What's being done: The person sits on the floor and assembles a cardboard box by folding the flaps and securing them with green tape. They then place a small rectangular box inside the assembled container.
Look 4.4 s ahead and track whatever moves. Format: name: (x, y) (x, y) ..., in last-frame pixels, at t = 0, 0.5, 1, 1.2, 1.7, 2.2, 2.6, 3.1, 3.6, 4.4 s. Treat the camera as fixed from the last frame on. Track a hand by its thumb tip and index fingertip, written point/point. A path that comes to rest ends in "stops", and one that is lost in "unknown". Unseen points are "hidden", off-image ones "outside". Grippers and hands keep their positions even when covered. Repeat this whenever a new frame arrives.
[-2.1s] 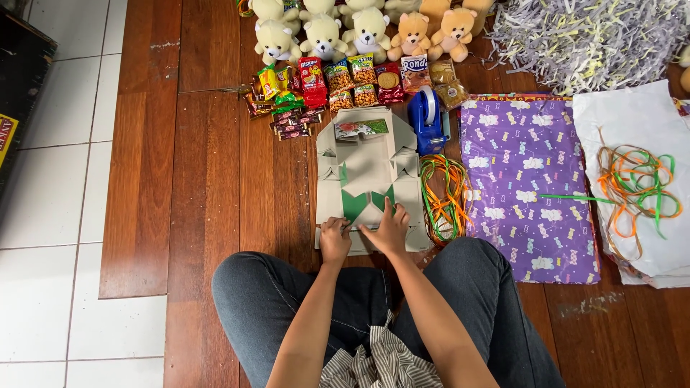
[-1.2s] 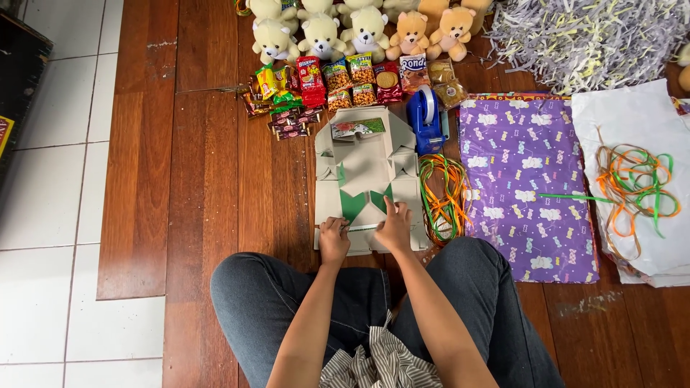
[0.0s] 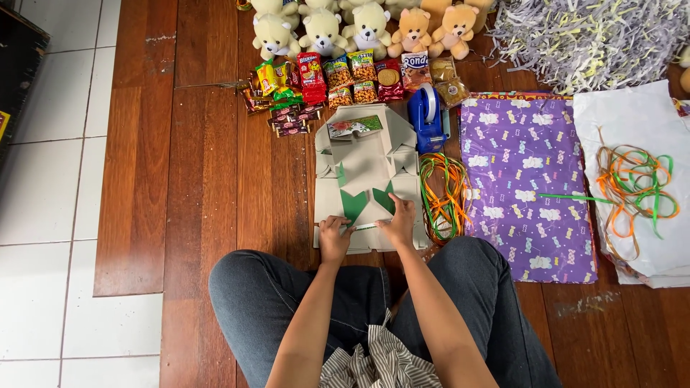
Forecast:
green and grey foldable cardboard box: (363, 174) (363, 173) (364, 174) (364, 173) (364, 173) (364, 174) (366, 176) (368, 180) (353, 189) (334, 188)
left hand: (357, 228)/(350, 225) (356, 228)/(350, 225) (356, 228)/(351, 225) (356, 228)/(351, 225) (357, 228)/(351, 225) (352, 228)/(352, 226) (347, 229)/(351, 223) (337, 225)/(334, 214) (318, 223)/(299, 211) (346, 222)/(342, 203)
right hand: (373, 223)/(390, 193) (384, 219)/(387, 194) (388, 221)/(397, 213) (386, 223)/(395, 219) (396, 222)/(394, 219) (399, 224)/(398, 211) (397, 213)/(398, 205) (380, 219)/(380, 219) (345, 240)/(346, 237) (380, 215)/(375, 214)

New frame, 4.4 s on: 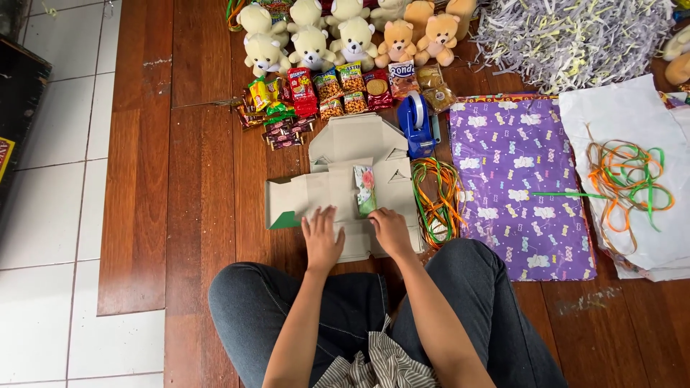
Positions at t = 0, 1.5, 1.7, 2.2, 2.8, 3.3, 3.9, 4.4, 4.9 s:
left hand: (340, 229)/(335, 210) (346, 230)/(343, 227) (350, 232)/(346, 227) (342, 227)/(334, 221) (342, 222)/(334, 221) (343, 221)/(337, 224) stops
right hand: (373, 221)/(369, 220) (384, 216)/(391, 212) (393, 217)/(396, 205) (395, 217)/(395, 216) (396, 218)/(392, 216) (375, 223)/(370, 224) (367, 218)/(363, 216) (365, 222)/(359, 225) (363, 223)/(359, 226)

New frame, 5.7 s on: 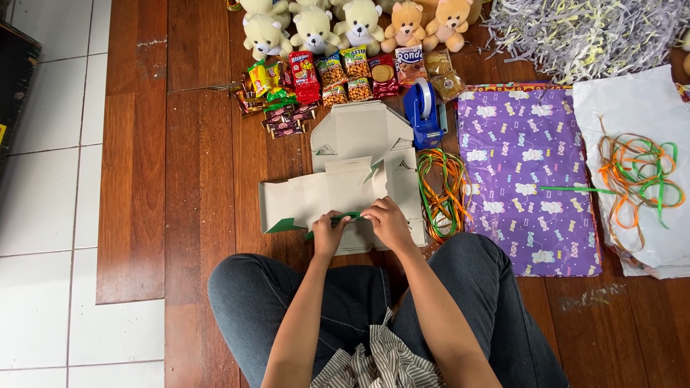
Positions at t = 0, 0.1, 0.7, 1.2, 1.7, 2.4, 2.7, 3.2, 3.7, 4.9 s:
green and grey foldable cardboard box: (329, 193) (329, 193) (327, 195) (327, 195) (327, 194) (327, 193) (327, 194) (327, 194) (328, 194) (353, 197)
left hand: (350, 218)/(343, 218) (351, 218)/(344, 218) (357, 224)/(348, 221) (357, 226)/(348, 221) (359, 222)/(350, 219) (355, 223)/(349, 219) (355, 222)/(348, 217) (352, 218)/(347, 214) (353, 219)/(349, 215) (383, 240)/(382, 245)
right hand: (365, 215)/(363, 217) (367, 213)/(364, 216) (364, 218)/(360, 222) (362, 219)/(360, 222) (365, 222)/(362, 217) (362, 228)/(358, 214) (362, 219)/(358, 217) (377, 205)/(378, 189) (367, 216)/(375, 195) (399, 199)/(397, 181)

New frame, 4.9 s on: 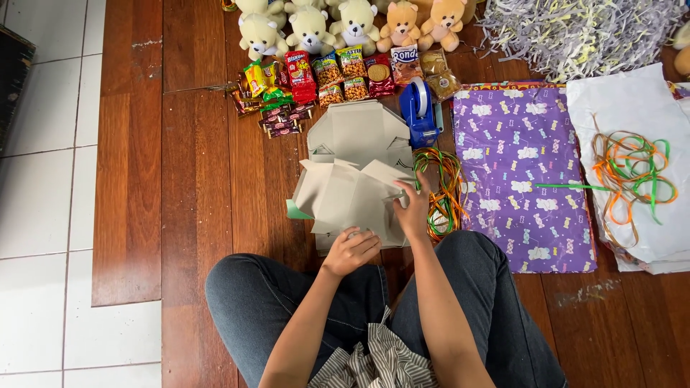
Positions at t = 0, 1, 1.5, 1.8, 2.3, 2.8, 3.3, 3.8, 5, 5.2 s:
green and grey foldable cardboard box: (350, 197) (374, 157) (357, 156) (353, 161) (351, 162) (349, 163) stops
left hand: (380, 239)/(380, 244) (348, 215)/(342, 208) (342, 210)/(327, 205) (336, 212)/(324, 200) (340, 220)/(344, 214) (344, 220)/(346, 222) (345, 227)/(348, 229) (350, 232)/(349, 228) (323, 216)/(325, 211) (325, 216)/(327, 209)
right hand: (396, 198)/(394, 181) (404, 199)/(409, 186) (368, 211)/(362, 205) (351, 230)/(339, 217) (365, 223)/(348, 205) (367, 223)/(347, 201) (370, 223)/(350, 198) (367, 224)/(348, 198) (363, 225)/(346, 215) (362, 226)/(348, 215)

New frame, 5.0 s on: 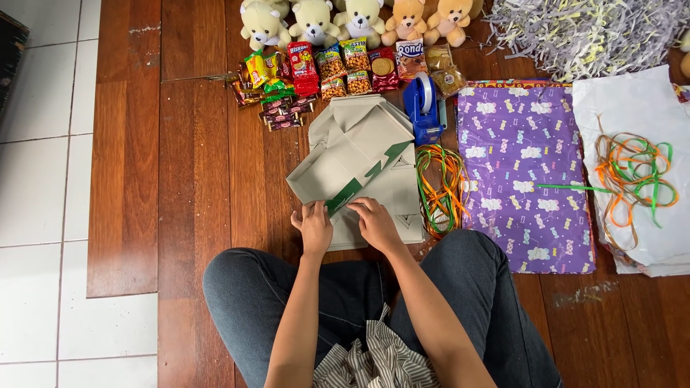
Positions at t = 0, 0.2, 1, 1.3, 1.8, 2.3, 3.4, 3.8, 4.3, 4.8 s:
left hand: (324, 209)/(326, 204) (326, 209)/(328, 202) (328, 211)/(330, 209) (321, 213)/(322, 208) (325, 212)/(325, 209) (330, 213)/(328, 211) (337, 212)/(331, 213) (338, 212)/(332, 213) (346, 213)/(341, 216) (346, 213)/(341, 216)
right hand: (364, 219)/(348, 208) (364, 219)/(349, 208) (362, 223)/(350, 212) (362, 223)/(349, 212) (361, 223)/(349, 213) (361, 224)/(349, 213) (384, 202)/(384, 178) (381, 194)/(380, 187) (360, 204)/(362, 206) (360, 203)/(360, 206)

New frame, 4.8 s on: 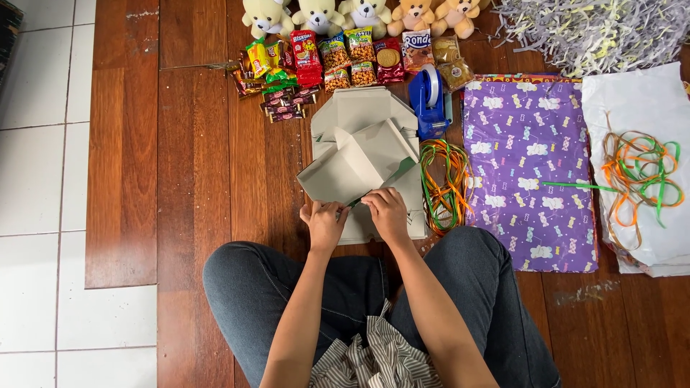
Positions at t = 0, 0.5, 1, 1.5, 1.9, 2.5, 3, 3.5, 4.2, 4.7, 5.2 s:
green and grey foldable cardboard box: (358, 165) (358, 166) (360, 164) (362, 163) (356, 171) (364, 191) (360, 185) (359, 190) (348, 179) stops
left hand: (348, 208)/(343, 211) (349, 209)/(345, 211) (349, 211)/(345, 211) (345, 200)/(352, 201) (318, 198)/(322, 190) (329, 206)/(327, 198) (359, 225)/(357, 214) (364, 219)/(356, 216) (354, 211)/(348, 209) (354, 214)/(352, 215) (355, 219)/(353, 217)
right hand: (363, 198)/(363, 201) (361, 201)/(361, 205) (361, 205)/(351, 204) (356, 207)/(354, 193) (388, 203)/(377, 186) (409, 186)/(400, 179) (404, 183)/(394, 182) (395, 187)/(385, 188) (366, 210)/(368, 213) stops

